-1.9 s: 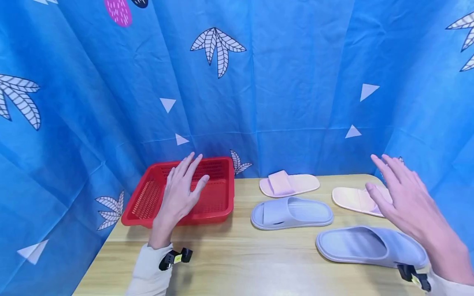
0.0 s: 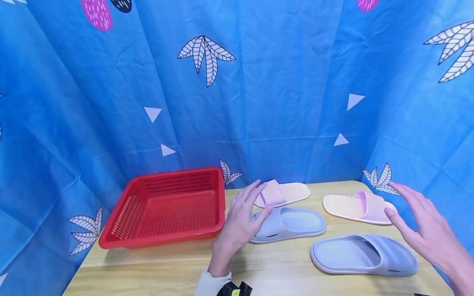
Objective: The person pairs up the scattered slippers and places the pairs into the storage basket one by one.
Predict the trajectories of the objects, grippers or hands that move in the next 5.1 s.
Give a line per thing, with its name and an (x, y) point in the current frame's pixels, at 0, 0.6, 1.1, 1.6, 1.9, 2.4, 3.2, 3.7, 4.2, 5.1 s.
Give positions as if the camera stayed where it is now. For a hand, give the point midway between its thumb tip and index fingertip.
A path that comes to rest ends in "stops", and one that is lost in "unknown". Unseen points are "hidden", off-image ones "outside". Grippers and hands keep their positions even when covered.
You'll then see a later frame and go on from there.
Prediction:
left hand: (267, 197) (274, 202) (277, 206) unknown
right hand: (386, 196) (380, 207) (378, 215) (377, 221) (375, 225) (369, 238) (370, 256) (366, 258) stops

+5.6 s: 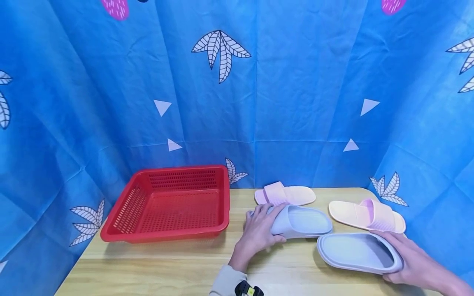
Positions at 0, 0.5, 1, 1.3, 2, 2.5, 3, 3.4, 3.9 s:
gray slipper: (290, 222) (290, 214) (285, 207) (279, 201) (275, 195) (271, 191) (265, 179) (258, 176) (261, 173)
gray slipper: (370, 253) (374, 244) (374, 226) (376, 216) (381, 204) (388, 197) (392, 189) (396, 188) (397, 185)
left hand: (284, 222) (281, 214) (274, 208) (269, 203) (263, 198) (257, 194) (249, 184) (241, 181) (239, 180)
right hand: (374, 257) (380, 246) (379, 228) (381, 218) (390, 209) (397, 203) (407, 199) (408, 194) (413, 195)

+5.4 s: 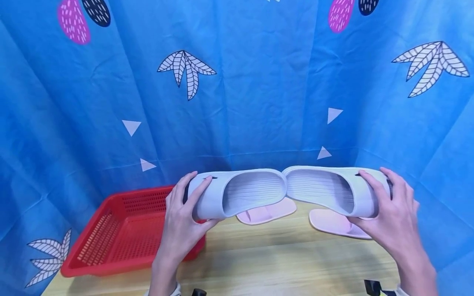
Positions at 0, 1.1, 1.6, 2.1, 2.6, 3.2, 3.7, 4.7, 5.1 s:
gray slipper: (236, 192) (242, 196) (244, 197) (247, 197) (251, 199) (257, 200) (259, 202) (262, 204) (262, 205)
gray slipper: (337, 190) (325, 193) (321, 194) (318, 195) (316, 196) (315, 197) (314, 199) (309, 201) (308, 202)
left hand: (212, 201) (221, 203) (224, 204) (226, 204) (230, 206) (235, 207) (238, 209) (242, 211) (242, 211)
right hand: (352, 195) (340, 198) (336, 199) (334, 200) (332, 201) (329, 202) (325, 202) (314, 206) (311, 206)

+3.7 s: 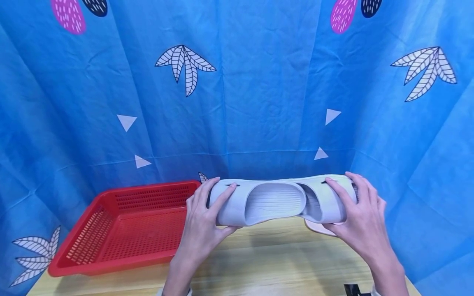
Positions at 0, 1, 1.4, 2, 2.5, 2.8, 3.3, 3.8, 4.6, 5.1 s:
gray slipper: (257, 201) (260, 204) (260, 205) (259, 206) (260, 207) (262, 208) (265, 208) (266, 209) (265, 211) (268, 216)
gray slipper: (311, 200) (306, 202) (306, 202) (302, 206) (303, 207) (302, 207) (293, 209) (288, 209) (280, 211) (282, 215)
left hand: (235, 208) (239, 210) (240, 211) (238, 212) (235, 212) (237, 213) (241, 213) (245, 214) (248, 215) (250, 220)
right hand: (322, 203) (311, 206) (309, 206) (321, 209) (327, 209) (324, 210) (314, 211) (307, 211) (299, 212) (298, 217)

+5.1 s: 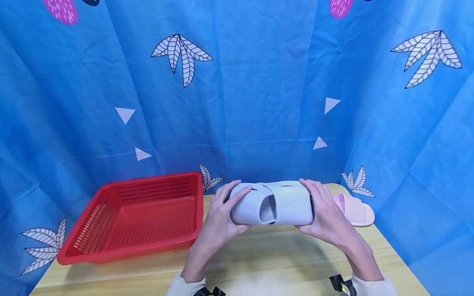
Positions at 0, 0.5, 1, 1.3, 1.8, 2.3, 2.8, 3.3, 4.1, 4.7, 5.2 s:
gray slipper: (267, 204) (268, 213) (254, 219) (253, 217) (254, 208) (255, 204) (257, 204) (256, 203) (228, 192) (194, 188) (163, 188)
gray slipper: (281, 203) (281, 212) (269, 218) (270, 216) (273, 210) (274, 207) (277, 206) (274, 205) (249, 197) (214, 189) (183, 188)
left hand: (249, 208) (250, 216) (237, 220) (227, 221) (186, 223) (158, 235) (146, 242) (144, 245) stops
right hand: (296, 204) (293, 214) (281, 220) (283, 219) (288, 213) (289, 209) (292, 209) (288, 210) (262, 200) (226, 191) (196, 189)

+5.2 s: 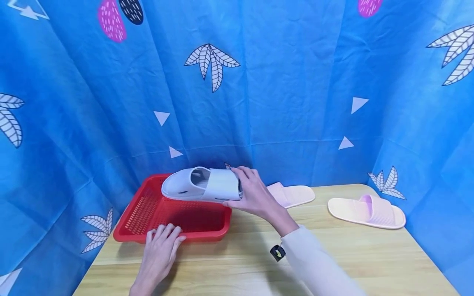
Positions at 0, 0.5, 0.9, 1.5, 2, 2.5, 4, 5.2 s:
gray slipper: (196, 185) (181, 191) (173, 201) (164, 214) (165, 219) (167, 222) stops
gray slipper: (213, 185) (197, 189) (189, 197) (180, 210) (182, 216) (187, 221) (203, 219) (203, 219)
left hand: (179, 236) (179, 236) (180, 236) (180, 237) (179, 236) (180, 235) (212, 202) (266, 186)
right hand: (225, 186) (208, 189) (198, 197) (189, 209) (193, 217) (194, 215) (251, 195) (308, 192)

